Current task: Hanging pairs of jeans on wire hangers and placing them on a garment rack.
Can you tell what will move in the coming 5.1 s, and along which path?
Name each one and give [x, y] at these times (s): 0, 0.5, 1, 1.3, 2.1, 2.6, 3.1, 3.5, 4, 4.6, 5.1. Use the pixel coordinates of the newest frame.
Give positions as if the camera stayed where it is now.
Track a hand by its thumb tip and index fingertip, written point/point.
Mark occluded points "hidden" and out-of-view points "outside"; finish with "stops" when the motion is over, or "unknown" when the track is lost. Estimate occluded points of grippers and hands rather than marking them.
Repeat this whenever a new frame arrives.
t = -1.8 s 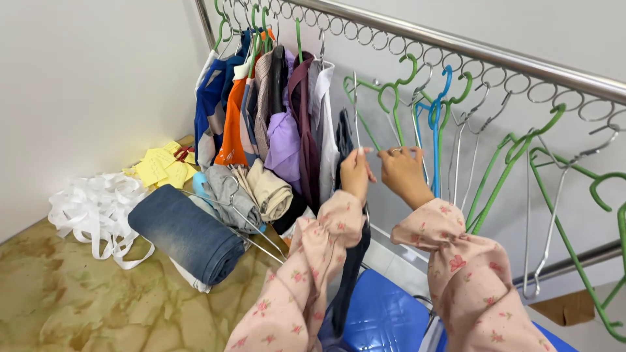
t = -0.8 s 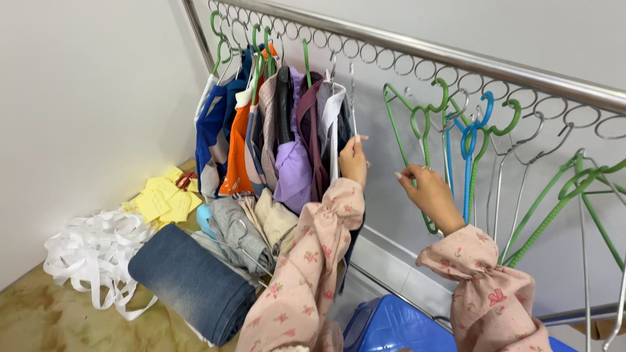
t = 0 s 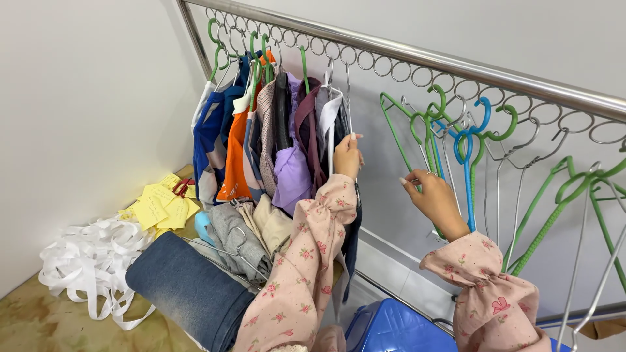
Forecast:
dark blue jeans on a wire hanger: [353, 215] [357, 200] stops
faded blue jeans: [188, 288] [188, 288] [188, 288] [188, 288] [188, 288] [183, 276] [178, 304] [188, 346] outside outside outside
left hand: [355, 136]/[363, 137] [352, 174]/[351, 162] [305, 242]/[313, 233] [236, 280]/[250, 268] outside outside [161, 329]/[180, 316] outside/[169, 334] outside outside outside
right hand: [405, 184]/[406, 184] [408, 183]/[407, 185] [447, 219]/[443, 222] [426, 251]/[430, 273] [198, 332]/[191, 285] [205, 304]/[210, 256] [170, 340]/[195, 286] outside outside/[292, 338] [393, 342]/[366, 338] outside

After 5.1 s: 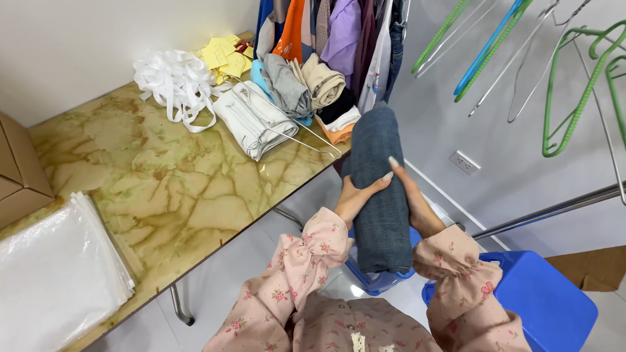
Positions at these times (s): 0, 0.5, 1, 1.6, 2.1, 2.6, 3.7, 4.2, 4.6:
faded blue jeans: [379, 191] [392, 188] [395, 191] [392, 196] [394, 196] [370, 203] [373, 218] [358, 213] [335, 214]
left hand: [394, 178]/[363, 172] [388, 175]/[374, 170] [368, 185]/[360, 176] [382, 176]/[371, 171] [377, 188]/[360, 182] [343, 173]/[349, 171] [371, 187]/[368, 193] [353, 206]/[312, 195] [331, 177]/[322, 181]
right hand: [386, 155]/[373, 167] [398, 161]/[387, 170] [409, 158]/[395, 168] [410, 162]/[395, 170] [401, 172]/[381, 177] [383, 181]/[387, 174] [392, 180]/[369, 183] [370, 199]/[366, 192] [365, 203]/[358, 199]

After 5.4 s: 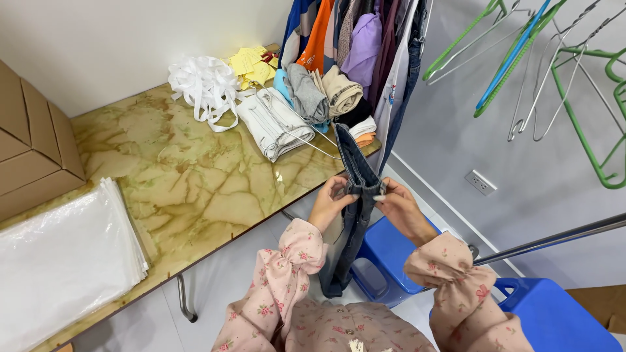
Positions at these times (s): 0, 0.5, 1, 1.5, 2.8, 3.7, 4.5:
faded blue jeans: [356, 200] [356, 205] [323, 216] [288, 215] [309, 209] [328, 232] [323, 225]
silver wire hanger: [305, 132] [305, 132] [305, 132] [305, 132] [344, 118] [354, 157] [335, 160]
left hand: [358, 198]/[349, 185] [253, 172]/[249, 165] [226, 190]/[223, 183] [221, 183]/[220, 176] [219, 150]/[180, 125] [253, 169]/[198, 134] [236, 152]/[235, 166]
right hand: [378, 197]/[382, 193] [458, 153]/[477, 150] [401, 143]/[403, 145] [349, 157]/[342, 150] [403, 162]/[392, 159] [423, 188]/[411, 188] [409, 175]/[403, 175]

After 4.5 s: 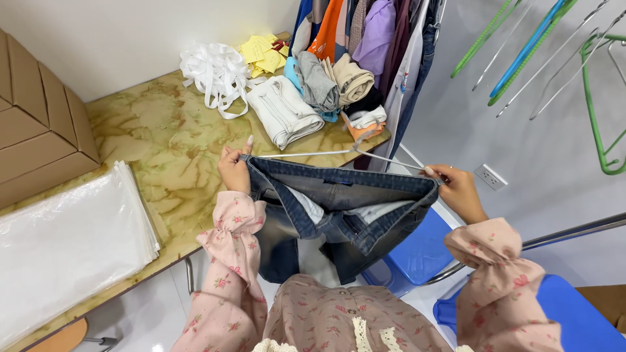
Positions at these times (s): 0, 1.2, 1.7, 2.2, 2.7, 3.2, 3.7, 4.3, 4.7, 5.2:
faded blue jeans: [337, 217] [326, 230] [321, 223] [328, 228] [333, 235] [347, 225] [327, 224] [340, 234] [359, 241] [360, 223]
silver wire hanger: [352, 152] [308, 154] [339, 157] [364, 167] [367, 175] [384, 165] [359, 153] [382, 148] [416, 118] [424, 103]
left hand: [251, 142]/[250, 156] [238, 146]/[226, 157] [233, 150]/[236, 155] [256, 169]/[256, 173] [277, 182]/[278, 174] [271, 158]/[288, 151] [292, 150]/[285, 148] [307, 117]/[306, 99] [341, 135]/[349, 141] [362, 144]/[368, 151]
right hand: [427, 169]/[420, 169] [409, 216]/[407, 222] [413, 195]/[403, 190] [399, 184]/[408, 187] [401, 186]/[416, 191] [418, 183]/[432, 192] [394, 174]/[403, 185] [433, 220]/[437, 228] [424, 186]/[418, 186] [416, 155]/[416, 160]

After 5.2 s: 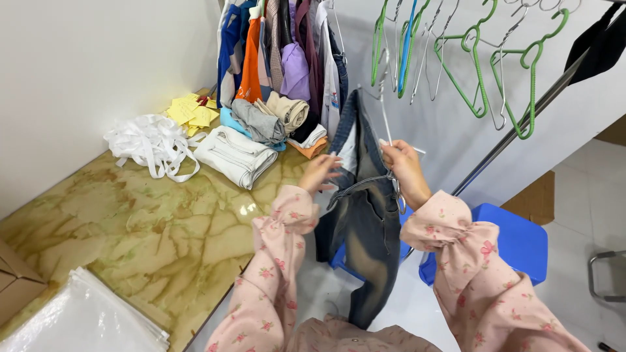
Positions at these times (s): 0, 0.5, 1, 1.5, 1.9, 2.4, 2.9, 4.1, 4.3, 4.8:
faded blue jeans: [364, 210] [350, 190] [361, 143] [354, 135] [348, 131] [345, 96] [343, 105] [334, 119] stops
silver wire hanger: [382, 106] [373, 75] [365, 25] [360, 27] [355, 33] outside [343, 4] [342, 34] stops
left hand: [335, 153]/[339, 158] [352, 141]/[330, 151] [362, 84]/[359, 89] [356, 75]/[347, 70] [347, 75]/[339, 75] [342, 25]/[334, 56] [339, 54]/[335, 68] [278, 119]/[287, 118] [256, 125]/[262, 125] [257, 129]/[259, 131]
right hand: [382, 144]/[383, 148] [366, 122]/[367, 124] [366, 64]/[367, 65] [362, 72]/[364, 72] [356, 72]/[357, 74] [350, 35]/[350, 38] [344, 41]/[344, 42] [369, 91]/[367, 89] [376, 93]/[369, 105] [320, 109]/[323, 122]

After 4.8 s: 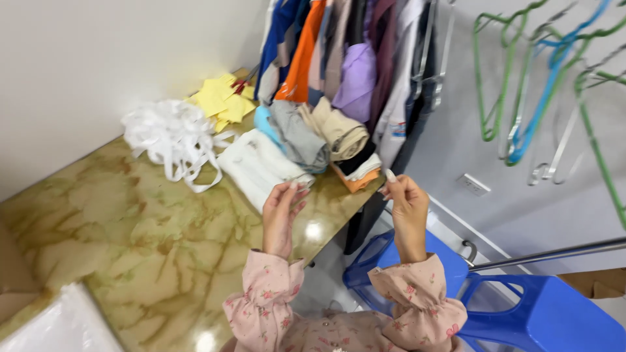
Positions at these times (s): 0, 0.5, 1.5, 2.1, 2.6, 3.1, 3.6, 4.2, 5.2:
white jeans: [260, 168] [260, 168] [267, 170] [254, 201] [236, 209] [221, 221] [267, 226] [284, 245] [239, 269]
left hand: [295, 184]/[297, 183] [198, 199]/[221, 202] [198, 218]/[202, 223] [236, 201]/[232, 216] [203, 217]/[196, 229] [226, 258]/[189, 254] [212, 247]/[214, 243] [220, 270]/[212, 272] [227, 317]/[206, 283]
right hand: [390, 177]/[390, 199] [271, 194]/[275, 188] [271, 179]/[281, 154] [287, 195]/[286, 187] [252, 193]/[257, 191] [245, 193]/[236, 200] [319, 202]/[313, 198] [359, 213]/[366, 195] [211, 283]/[228, 273]

